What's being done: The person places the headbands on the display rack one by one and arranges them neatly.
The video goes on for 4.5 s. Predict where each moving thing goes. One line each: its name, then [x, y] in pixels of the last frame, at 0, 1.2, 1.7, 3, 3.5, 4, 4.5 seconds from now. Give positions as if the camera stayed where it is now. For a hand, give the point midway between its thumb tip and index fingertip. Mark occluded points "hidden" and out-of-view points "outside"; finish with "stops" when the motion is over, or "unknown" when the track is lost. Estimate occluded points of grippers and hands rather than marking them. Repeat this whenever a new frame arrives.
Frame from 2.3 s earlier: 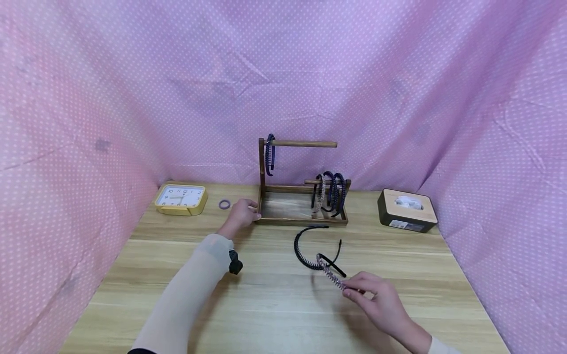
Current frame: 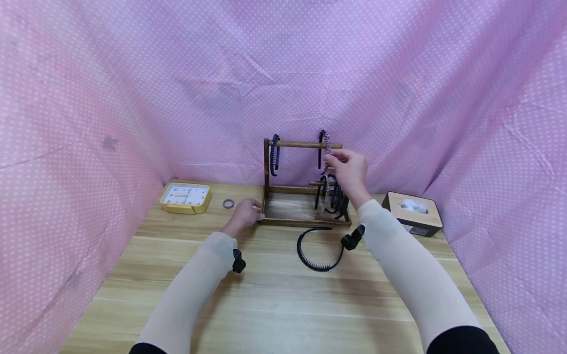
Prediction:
pink and black toothed headband: [324, 149] [288, 157] stops
right hand: [324, 153] [286, 160] [287, 160] [322, 252] [319, 266] [317, 272] [318, 274]

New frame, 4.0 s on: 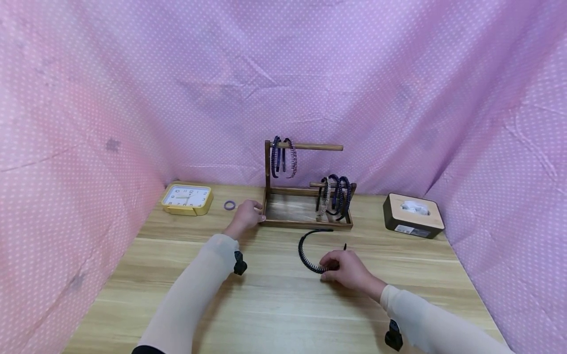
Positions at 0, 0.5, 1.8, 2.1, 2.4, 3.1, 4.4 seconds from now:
black toothed headband: [319, 252] [319, 252] [330, 235] [343, 208] [352, 182] [352, 154] [305, 156]
right hand: [319, 274] [320, 276] [334, 242] [348, 219] [361, 192] [355, 162] [305, 160]

